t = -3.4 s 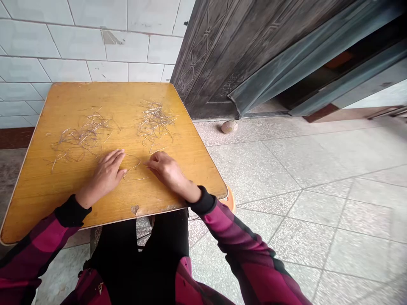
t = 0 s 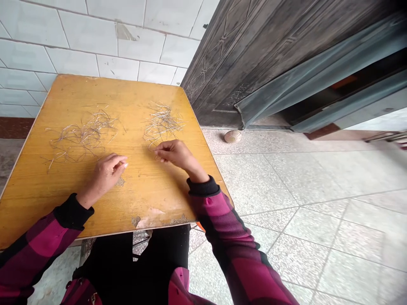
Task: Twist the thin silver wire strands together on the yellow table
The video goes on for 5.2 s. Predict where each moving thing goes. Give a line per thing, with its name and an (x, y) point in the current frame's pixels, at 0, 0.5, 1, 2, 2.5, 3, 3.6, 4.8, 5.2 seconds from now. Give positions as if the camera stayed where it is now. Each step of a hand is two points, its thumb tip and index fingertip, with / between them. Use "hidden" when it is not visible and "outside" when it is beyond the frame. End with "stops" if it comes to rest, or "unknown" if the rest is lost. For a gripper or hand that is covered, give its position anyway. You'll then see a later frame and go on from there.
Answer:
thin silver wire strand: hidden hidden hidden hidden (90, 112) (101, 143) (145, 174) stops
left hand: (126, 164)/(128, 162) (120, 164)/(124, 164) (103, 156)/(105, 157) (122, 116)/(124, 117) (83, 105)/(88, 107) (104, 133)/(104, 131) (152, 169)/(149, 171) (129, 164)/(126, 169) (140, 171)/(135, 177)
right hand: (155, 153)/(155, 156) (162, 144)/(161, 146) (159, 152)/(156, 151) (153, 158)/(149, 160) (153, 159)/(149, 162) (151, 159)/(149, 160) (153, 175)/(146, 164) (155, 167)/(147, 163) (153, 176)/(147, 170)

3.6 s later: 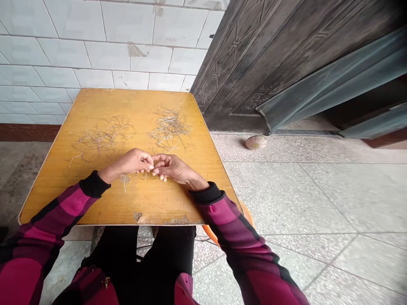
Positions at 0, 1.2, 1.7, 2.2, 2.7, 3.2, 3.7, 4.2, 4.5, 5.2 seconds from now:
thin silver wire strand: (147, 172) (147, 172) (146, 173) (148, 169) (146, 177) (145, 181) (143, 180) (144, 182) (145, 185) (148, 185)
left hand: (154, 168)/(152, 170) (134, 162)/(131, 167) (143, 168)/(139, 174) (140, 163)/(140, 166) (141, 174)/(140, 181) (145, 181)/(142, 187) (142, 172)/(139, 182) (140, 181)/(134, 188) (142, 184)/(139, 191) (142, 184)/(137, 191)
right hand: (153, 172)/(149, 163) (156, 165)/(150, 162) (153, 172)/(149, 167) (145, 169)/(146, 180) (144, 182)/(156, 187) (145, 184)/(146, 186) (142, 183)/(143, 188) (151, 173)/(145, 180) (148, 181)/(145, 185) (153, 189)/(152, 192)

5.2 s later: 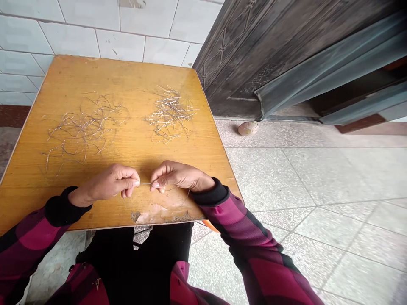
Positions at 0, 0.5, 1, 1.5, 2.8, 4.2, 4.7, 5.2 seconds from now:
thin silver wire strand: (147, 184) (152, 176) (160, 164) (174, 180) (151, 176) (139, 188) (136, 189) (138, 184)
left hand: (139, 183)/(134, 191) (132, 175)/(126, 183) (126, 166)/(119, 175) (137, 176)/(129, 184) (141, 171)/(143, 177) stops
right hand: (153, 188)/(151, 191) (169, 183)/(167, 184) (188, 166)/(190, 173) (235, 180)/(229, 177) (167, 181)/(158, 175) (141, 219)/(134, 204) (140, 217)/(130, 214) (137, 205)/(131, 212)

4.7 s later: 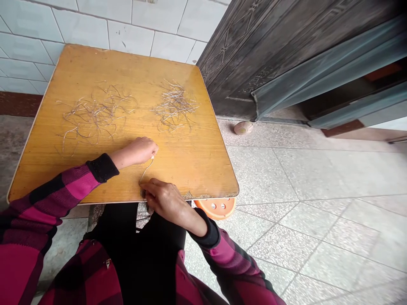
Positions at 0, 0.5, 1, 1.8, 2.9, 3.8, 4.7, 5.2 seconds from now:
left hand: (151, 153)/(150, 158) (150, 154)/(150, 159) (150, 154)/(150, 160) (153, 154)/(154, 160) (139, 176)/(137, 178) (139, 184)/(139, 191) (140, 186)/(137, 194) (143, 175)/(143, 177)
right hand: (149, 195)/(140, 192) (147, 184)/(141, 190) (145, 186)/(138, 190) (145, 187)/(139, 189) (166, 167)/(163, 164) (154, 187)/(148, 185) (165, 183)/(160, 186) (160, 165)/(157, 163)

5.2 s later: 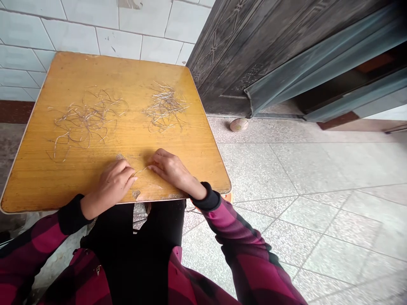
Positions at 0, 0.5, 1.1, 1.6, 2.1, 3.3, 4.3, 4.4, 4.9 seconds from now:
left hand: (134, 176)/(134, 178) (134, 170)/(136, 175) (141, 176)/(133, 183) (134, 175)/(136, 177) (136, 181)/(137, 164) (96, 184)/(91, 170) (56, 159)/(55, 154) (57, 160)/(56, 155) (63, 163)/(66, 157)
right hand: (150, 166)/(148, 164) (147, 159)/(149, 161) (145, 164)/(148, 164) (144, 160)/(143, 160) (151, 156)/(148, 154) (170, 190)/(168, 183) (157, 189)/(152, 183) (154, 189)/(149, 184) (153, 180)/(154, 185)

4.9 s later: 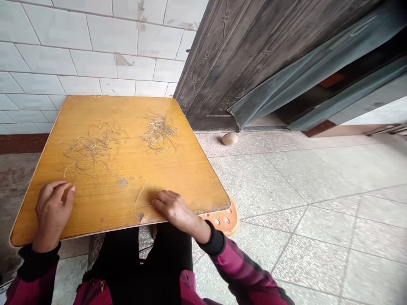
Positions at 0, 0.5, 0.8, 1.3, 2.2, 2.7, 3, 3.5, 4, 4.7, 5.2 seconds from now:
thin silver wire strand: (141, 193) (162, 150) hidden hidden hidden hidden hidden hidden hidden hidden hidden
thin silver wire strand: hidden hidden (72, 183) (91, 194) (142, 188) (143, 188) (143, 190) (143, 188) (141, 183) (150, 192) (143, 181)
left hand: (73, 191)/(75, 185) (76, 189)/(76, 186) (71, 187)/(70, 188) (87, 193)/(88, 199) (138, 180)/(139, 180) (137, 178)/(139, 181) (138, 178)/(139, 181) (138, 178)/(138, 181) (134, 171)/(134, 174) (146, 193)/(145, 199) (136, 182)/(136, 185)
right hand: (156, 202)/(157, 207) (166, 152)/(164, 151) (167, 174)/(163, 172) (158, 199)/(151, 196) (152, 196)/(149, 199) (148, 197)/(145, 199) (150, 202)/(147, 200) (151, 200)/(147, 200) (151, 198)/(149, 196) (151, 194)/(150, 189) (152, 183)/(149, 178)

